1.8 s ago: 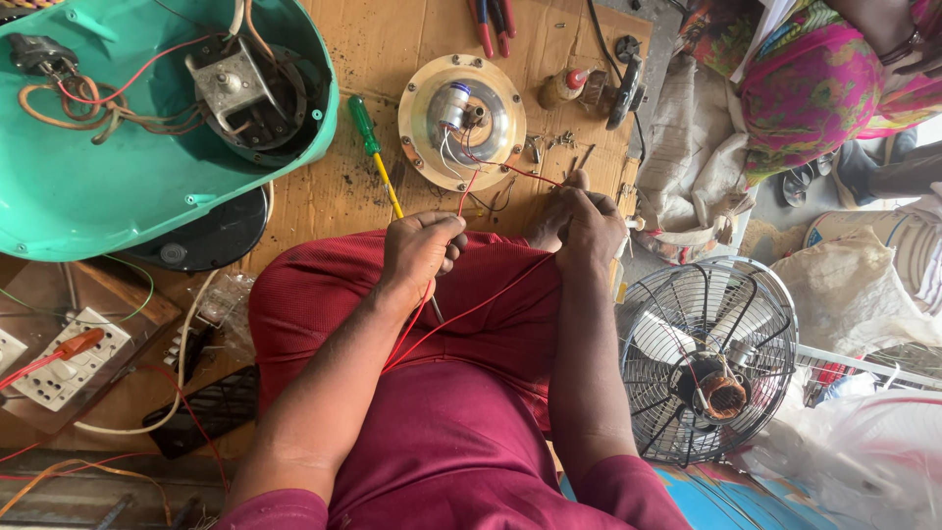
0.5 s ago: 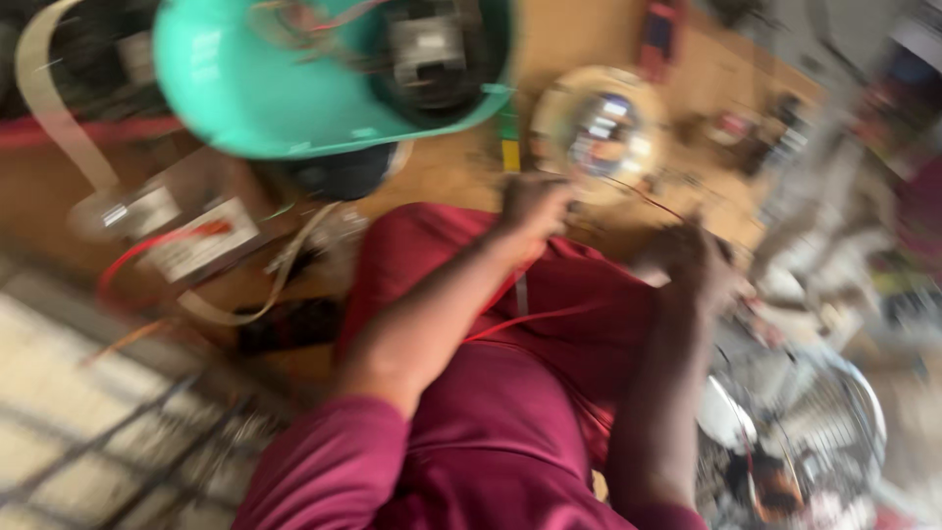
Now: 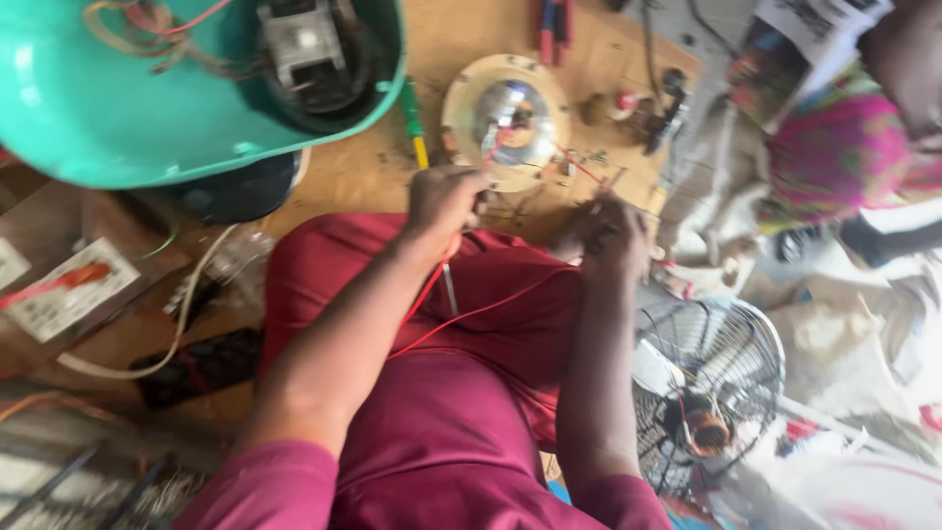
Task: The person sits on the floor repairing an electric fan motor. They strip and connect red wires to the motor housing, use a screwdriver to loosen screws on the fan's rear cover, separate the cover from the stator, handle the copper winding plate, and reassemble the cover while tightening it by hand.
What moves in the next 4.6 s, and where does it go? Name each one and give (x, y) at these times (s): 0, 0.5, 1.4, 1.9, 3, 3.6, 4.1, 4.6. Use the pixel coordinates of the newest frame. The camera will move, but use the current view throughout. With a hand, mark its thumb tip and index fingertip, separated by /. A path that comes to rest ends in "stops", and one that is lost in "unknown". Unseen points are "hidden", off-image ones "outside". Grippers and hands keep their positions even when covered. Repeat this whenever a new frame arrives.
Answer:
red test lead wires: (427, 333) (426, 334) (418, 334) (417, 335) (443, 318) (442, 320) (446, 320) (293, 411)
left hand: (489, 179)/(487, 185) (497, 192)/(499, 197) (474, 195)/(475, 198) (480, 204)/(481, 206) (504, 220)/(503, 226) (508, 210)/(509, 212) (506, 220)/(506, 226) (166, 223)/(181, 212)
right hand: (616, 203)/(610, 198) (596, 197)/(598, 199) (573, 195)/(578, 196) (571, 204)/(575, 205) (567, 204)/(571, 206) (572, 203)/(578, 208) (571, 201)/(576, 206) (651, 205)/(646, 225)

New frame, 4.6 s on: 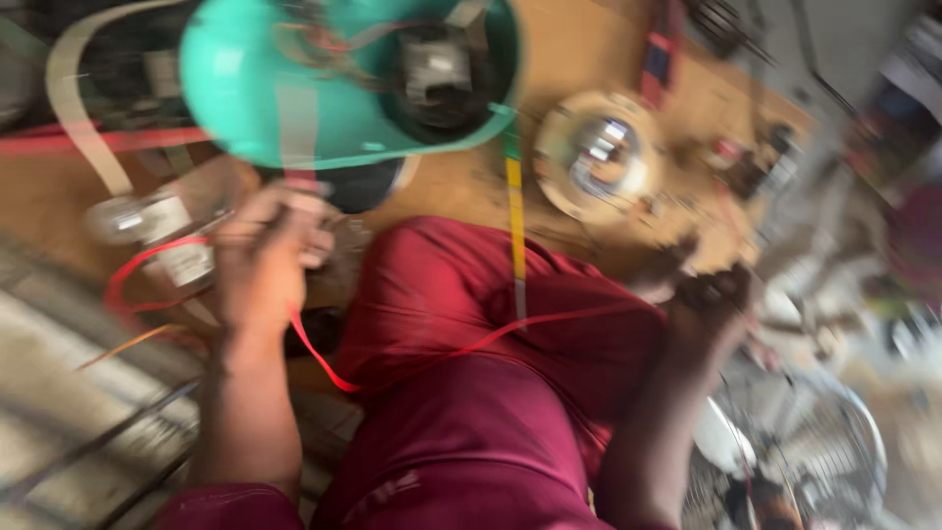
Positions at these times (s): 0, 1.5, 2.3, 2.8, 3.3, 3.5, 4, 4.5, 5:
round gold and silver fan motor: (598, 156) (598, 156) (598, 156) (598, 156) (580, 168) stops
capacitor with bracket and white leads: (605, 138) (605, 138) (605, 138) (605, 138) (573, 148) (588, 146) (592, 153) stops
red test lead wires: (368, 387) (365, 219) (198, 173) stops
small thin metal tool: hidden hidden hidden hidden (648, 226) (610, 210) (591, 208) (584, 210) (579, 207)
left hand: (303, 204)/(315, 197) (381, 260)/(400, 263) (221, 229)/(212, 221) (520, 223)/(520, 197) (586, 184)/(569, 127) (570, 186)/(586, 133) (576, 194)/(567, 165) (573, 190)/(568, 169) (568, 190)/(561, 168)
right hand: (746, 260)/(738, 280) (450, 327)/(447, 310) (523, 232)/(526, 230) (545, 244)/(545, 241) (651, 252)/(644, 245) (621, 229)/(620, 225) (606, 222)/(597, 217) (603, 221)/(591, 219) (583, 218)/(585, 214)

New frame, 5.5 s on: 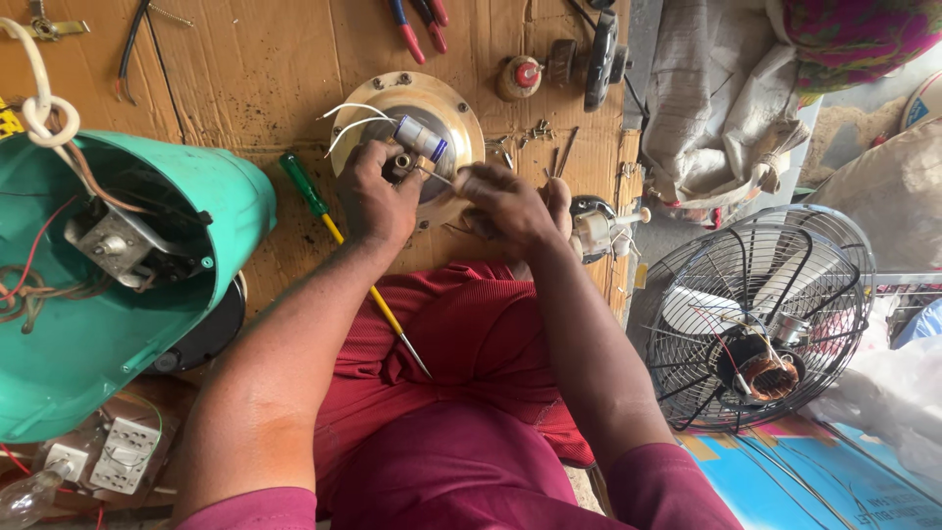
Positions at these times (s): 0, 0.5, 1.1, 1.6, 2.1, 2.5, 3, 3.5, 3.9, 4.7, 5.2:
round gold and silver fan motor: (408, 147) (409, 147) (410, 146) (412, 145) (416, 140) (418, 137) (416, 142) (408, 150) (408, 150) (408, 150) (430, 133)
green and yellow screwdriver: (336, 236) (336, 236) (336, 236) (336, 236) (336, 236) (336, 236) (336, 236) (336, 236) (336, 236) (429, 201) (747, 118)
capacitor with bracket and white leads: (421, 138) (421, 136) (422, 134) (428, 136) (430, 126) (435, 125) (438, 134) (360, 78) (262, 87) (276, 73) (276, 73)
small thin metal tool: (445, 180) (449, 179) (452, 175) (452, 179) (466, 173) (469, 171) (466, 174) (497, 196) (454, 244) hidden hidden
left hand: (424, 172)/(398, 157) (424, 167)/(401, 153) (426, 166)/(401, 149) (419, 169)/(402, 163) (432, 160)/(413, 154) (435, 157)/(416, 154) (434, 170)/(415, 166) (382, 133)/(354, 136) (308, 98)/(290, 110) (445, 258)/(449, 213) (393, 167)/(398, 176)
right hand: (471, 176)/(462, 189) (462, 183)/(462, 183) (467, 183)/(464, 177) (476, 179)/(465, 188) (492, 171)/(479, 176) (482, 173)/(473, 179) (480, 185)/(481, 174) (518, 207)/(512, 194) (469, 257)/(457, 232) (448, 196)/(484, 31) (890, 109)/outside

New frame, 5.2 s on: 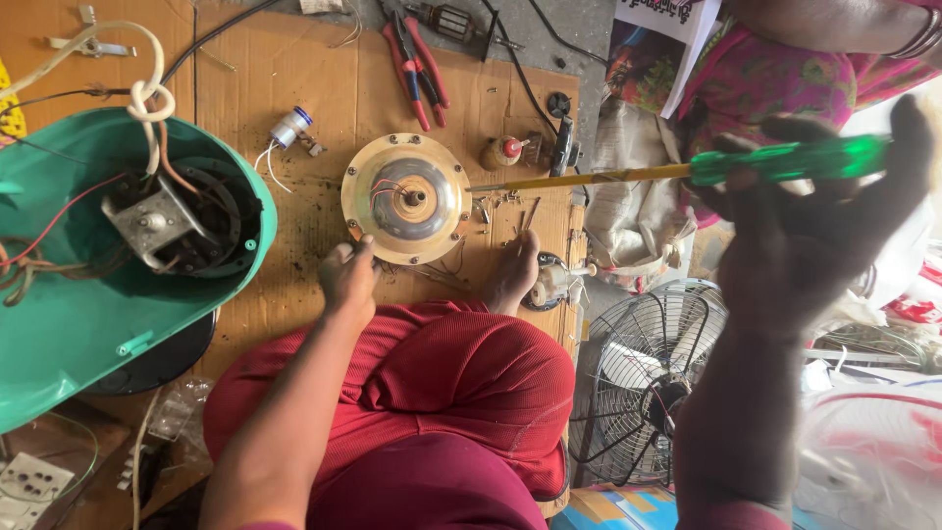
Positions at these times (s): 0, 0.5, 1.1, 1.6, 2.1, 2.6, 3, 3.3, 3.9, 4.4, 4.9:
round gold and silver fan motor: (406, 199) (387, 223) (378, 228) (380, 230) stops
green and yellow screwdriver: (677, 171) (605, 185) (543, 170) (527, 150) (495, 151) (511, 141) (542, 168) (540, 162) (531, 147) (524, 136) (526, 135)
left hand: (370, 223)/(372, 233) (346, 248)/(351, 253) (333, 254)/(335, 265) (335, 260)/(340, 265) (336, 275)/(334, 268) (338, 262)/(338, 259) (339, 265)/(341, 265) (338, 268)/(339, 263) (335, 272)/(334, 265) stops
right hand: (747, 184)/(895, 130) (648, 188)/(744, 156) (581, 169)/(645, 127) (635, 85)/(617, 82) (562, 77)/(563, 114) (605, 64)/(587, 88) (670, 122)/(647, 140) (669, 115)/(644, 121) (649, 96)/(626, 73) (637, 70)/(613, 49) (651, 70)/(625, 53)

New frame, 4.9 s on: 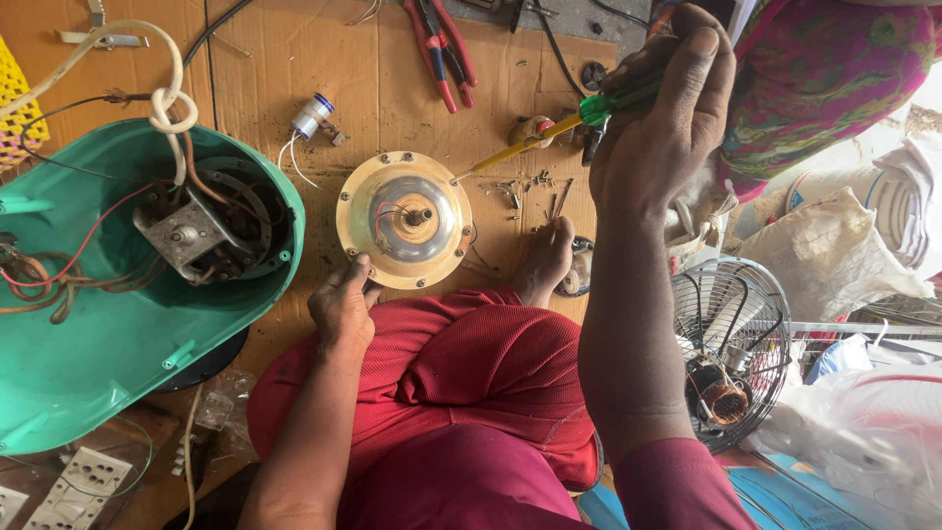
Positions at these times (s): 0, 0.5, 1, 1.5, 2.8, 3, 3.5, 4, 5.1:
green and yellow screwdriver: (568, 124) (575, 125) (531, 139) (555, 143) (555, 114) (557, 116) (566, 131) (570, 134) (567, 139)
left hand: (364, 258)/(364, 256) (363, 258)/(364, 252) (364, 257)/(363, 256) (366, 254)/(365, 252) (349, 235)/(352, 238) (365, 220)/(357, 219) (443, 234)/(346, 194) (426, 228)/(352, 196) (422, 239)/(377, 180)
right hand: (713, 45)/(682, 24) (717, 49)/(686, 28) (632, 72)/(608, 47) (674, 76)/(662, 49) (642, 12)/(648, 28) (658, 32)/(647, 18) (682, 41)/(659, 71) (638, 62)/(671, 84) (628, 71)/(635, 93)

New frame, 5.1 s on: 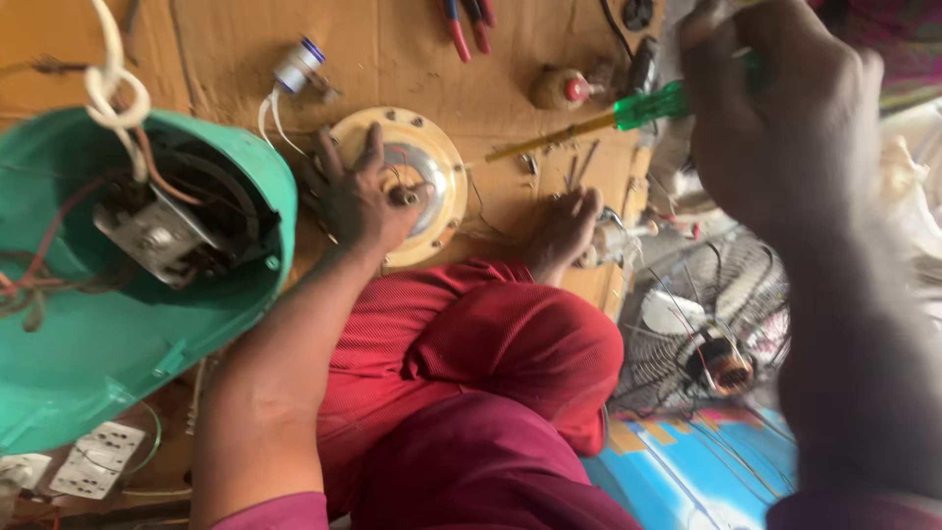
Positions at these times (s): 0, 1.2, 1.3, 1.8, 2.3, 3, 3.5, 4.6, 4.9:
green and yellow screwdriver: (606, 121) (551, 120) (547, 116) (543, 119) (702, 144) (597, 148) (582, 136) (573, 123) (594, 117)
left hand: (429, 198)/(378, 130) (419, 188)/(363, 119) (418, 187)/(362, 119) (418, 187)/(359, 120) (420, 181)/(315, 124) (425, 185)/(320, 140) (429, 188)/(319, 140) (368, 199)/(362, 184) (385, 187)/(372, 179)
right hand: (696, 40)/(699, 66) (540, 136)/(563, 70) (523, 133)/(548, 70) (527, 135)/(555, 67) (738, 133)/(865, 27) (614, 148)/(728, 104) (595, 125)/(709, 80) (721, 23)/(698, 20) outside/(724, 44)

